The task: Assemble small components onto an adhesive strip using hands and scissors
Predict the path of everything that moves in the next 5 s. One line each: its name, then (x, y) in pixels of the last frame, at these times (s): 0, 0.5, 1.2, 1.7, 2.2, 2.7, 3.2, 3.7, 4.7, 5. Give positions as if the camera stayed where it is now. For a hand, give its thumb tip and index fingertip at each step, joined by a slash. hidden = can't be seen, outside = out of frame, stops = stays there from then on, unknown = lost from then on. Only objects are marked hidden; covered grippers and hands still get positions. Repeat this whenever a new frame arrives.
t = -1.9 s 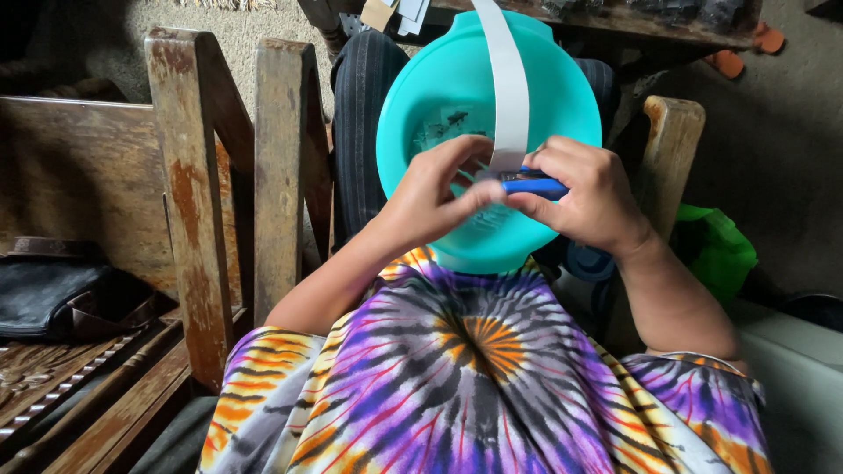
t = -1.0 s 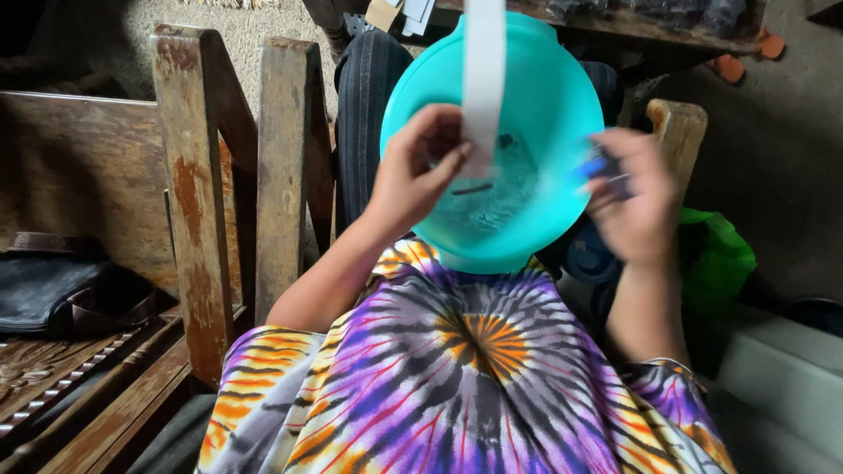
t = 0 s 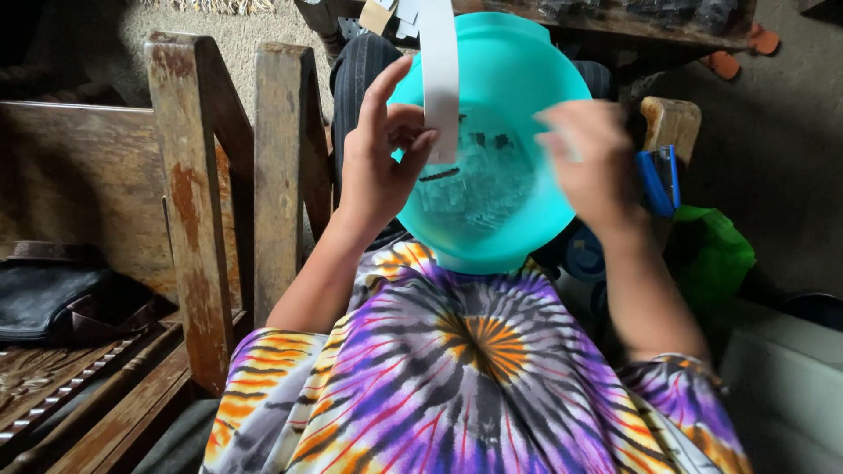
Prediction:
long white cardboard strip: (439, 63) (417, 68) (462, 77) (458, 72) (460, 65) (464, 64) (460, 65) (455, 59) (452, 52) (450, 49)
small clear packet of dark bits: hidden hidden hidden hidden (525, 176) (520, 167) (516, 160) (508, 166) (508, 155) (500, 158)
left hand: (431, 133)/(403, 68) (421, 132)/(430, 116) (490, 193)/(491, 168) (502, 195)/(478, 172) (511, 192)/(483, 152) (513, 182)/(489, 137) (502, 179)/(482, 128) (491, 182)/(483, 130) (501, 180)/(493, 111) (491, 178)/(488, 119)
right hand: (545, 131)/(541, 119) (464, 165)/(456, 133) (520, 103)/(509, 106) (537, 169)/(521, 148) (540, 179)/(546, 160) (520, 176)/(525, 180) (515, 176)/(517, 180) (502, 176)/(509, 180) stops

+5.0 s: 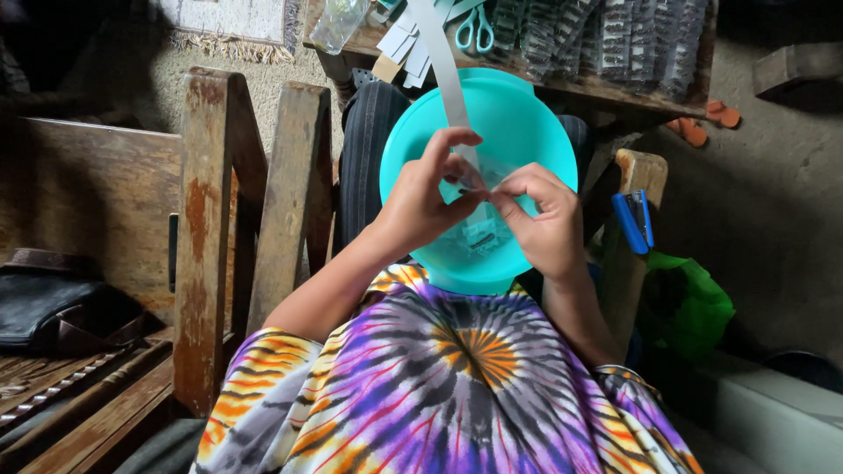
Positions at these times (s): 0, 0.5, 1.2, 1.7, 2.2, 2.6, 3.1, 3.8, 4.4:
small clear packet of dark bits: (489, 178) (487, 184) (496, 196) (497, 189) (494, 190) (496, 198) (490, 194) (502, 200) (509, 207)
left hand: (480, 195)/(478, 143) (487, 202)/(486, 150) (490, 181)/(470, 178) (488, 174)/(495, 170) (484, 175)/(489, 175) (488, 183)/(499, 177) (474, 177)/(464, 190) (500, 186)/(499, 190) (499, 191)/(498, 196)
right hand: (489, 190)/(493, 196) (509, 179)/(509, 188) (518, 185)/(541, 192) (511, 178)/(515, 173) (511, 175)/(512, 178) (508, 179)/(508, 181) (506, 182)/(506, 186) (514, 183)/(511, 188) (542, 192)/(550, 180)

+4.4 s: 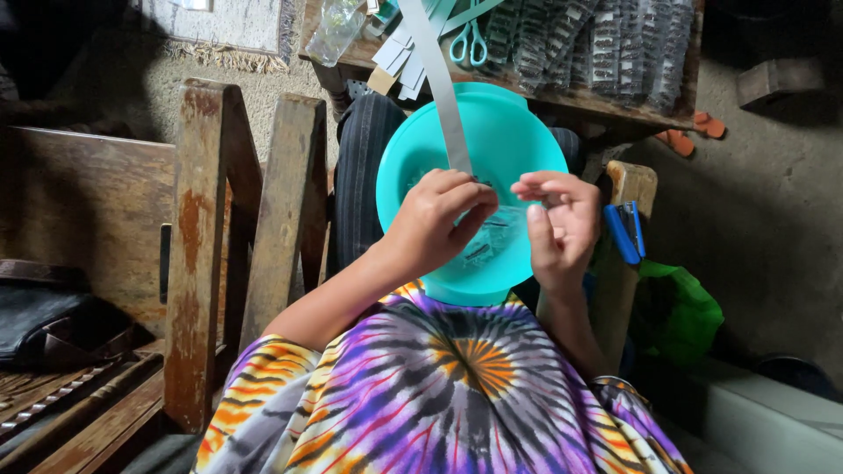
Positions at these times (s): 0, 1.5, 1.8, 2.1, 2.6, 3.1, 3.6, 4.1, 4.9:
left hand: (493, 201)/(492, 205) (492, 211)/(499, 204) (490, 210)/(499, 206) (487, 211)/(497, 204) (486, 197)/(494, 192) (483, 201)/(489, 194) (487, 206)/(488, 214) (473, 203)/(475, 209) (487, 203)/(485, 210)
right hand: (535, 201)/(542, 190) (504, 210)/(513, 202) (511, 215)/(510, 211) (503, 212)/(507, 207) (503, 204)/(505, 193) (504, 201)/(507, 199) (500, 204)/(497, 206) (547, 195)/(539, 197) (500, 201)/(501, 203)

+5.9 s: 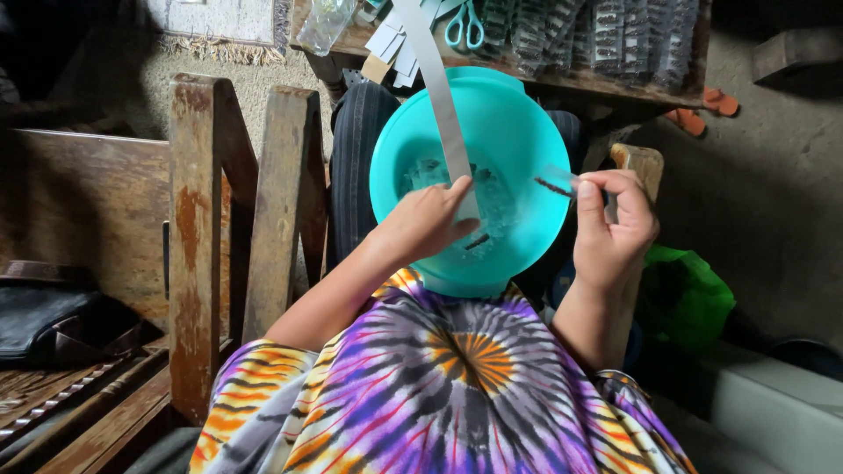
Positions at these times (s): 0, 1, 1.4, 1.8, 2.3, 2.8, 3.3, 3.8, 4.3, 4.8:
long white cardboard strip: (441, 100) (439, 100) (477, 108) (494, 98) (507, 101) (499, 104) (490, 117) (497, 110) (490, 124) (488, 124)
small clear packet of dark bits: (556, 183) (529, 197) (510, 208) (491, 216) (488, 219) (485, 216) (479, 211) (479, 211) (476, 207) (476, 205)
left hand: (469, 226)/(462, 196) (470, 206)/(467, 184) (467, 190)/(485, 146) (472, 177)/(502, 143) (479, 176)/(510, 147) (473, 177)/(501, 155) (474, 190)/(493, 165) (471, 190)/(493, 166) (470, 183)/(474, 172) (467, 193)/(469, 184)
right hand: (588, 177)/(584, 182) (557, 191)/(556, 193) (538, 197)/(537, 198) (509, 197)/(507, 201) (505, 197)/(505, 200) (506, 198)/(506, 201) (497, 193)/(495, 199) (496, 195)/(496, 201) (494, 191)/(496, 195) (493, 191)/(496, 192)

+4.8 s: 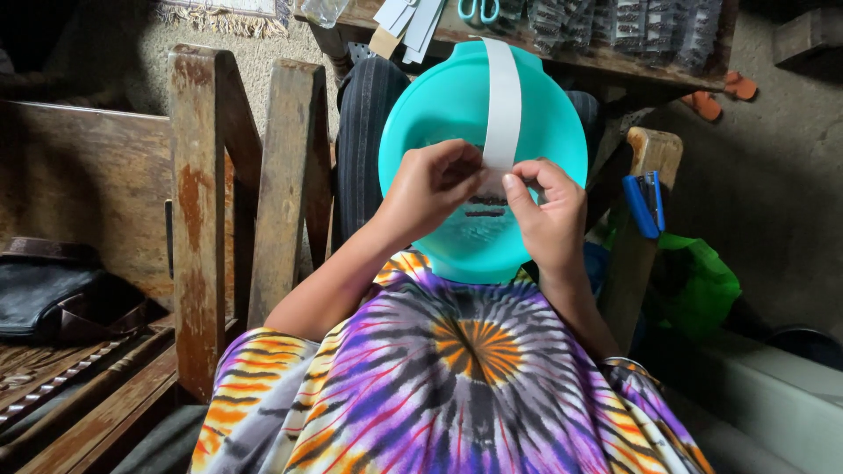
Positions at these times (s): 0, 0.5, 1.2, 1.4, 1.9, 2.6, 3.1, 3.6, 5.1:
blue stapler: (644, 204) (644, 204) (644, 195) (643, 195) (657, 178) (524, 187) (509, 194) (510, 193) (652, 216)
long white cardboard strip: (504, 105) (500, 107) (491, 107) (491, 106) (489, 107) (488, 99) (492, 100) (499, 107) (562, 71)
small clear packet of dark bits: (489, 191) (488, 193) (488, 189) (489, 189) (485, 189) (478, 194) (475, 197) (473, 191) (511, 195)
left hand: (480, 178)/(482, 168) (478, 179)/(481, 172) (479, 172)/(474, 173) (474, 174)/(475, 170) (471, 177)/(473, 167) (468, 179)/(470, 168) (470, 181)/(473, 176) (507, 219)/(486, 173) (537, 172)/(514, 163)
right hand: (508, 176)/(510, 178) (505, 178)/(507, 180) (639, 187)/(696, 180) (620, 200)/(666, 188) (640, 176)/(672, 166) (503, 208)/(507, 165) (486, 212)/(505, 184) (477, 214)/(509, 187) (588, 174)/(609, 140)

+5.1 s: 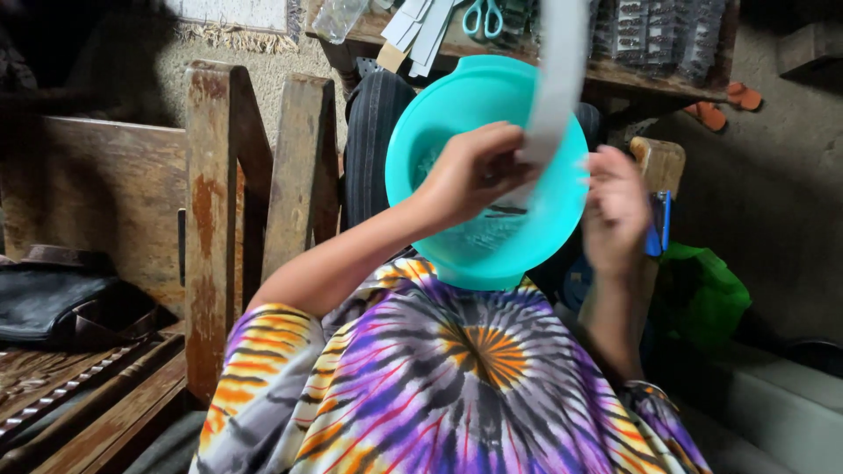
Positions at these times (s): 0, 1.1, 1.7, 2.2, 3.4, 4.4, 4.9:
long white cardboard strip: (558, 79) (519, 98) (521, 95) (524, 86) (524, 62) (527, 64) (521, 61)
small clear packet of dark bits: (511, 199) (496, 207) (494, 207) (491, 213) stops
small clear packet of dark bits: hidden hidden hidden hidden (531, 167) (517, 190) (510, 189)
left hand: (536, 177)/(513, 167) (453, 177)/(450, 181) (463, 175)/(455, 180) (492, 178)/(485, 184) (499, 180)/(518, 155) (503, 197)/(507, 178) (495, 194)/(499, 168)
right hand: (587, 179)/(608, 146) (514, 204)/(498, 185) (505, 200)/(507, 181) (490, 195)/(490, 196) (520, 181)/(520, 180) (509, 197)/(512, 196) (500, 195)/(505, 194)

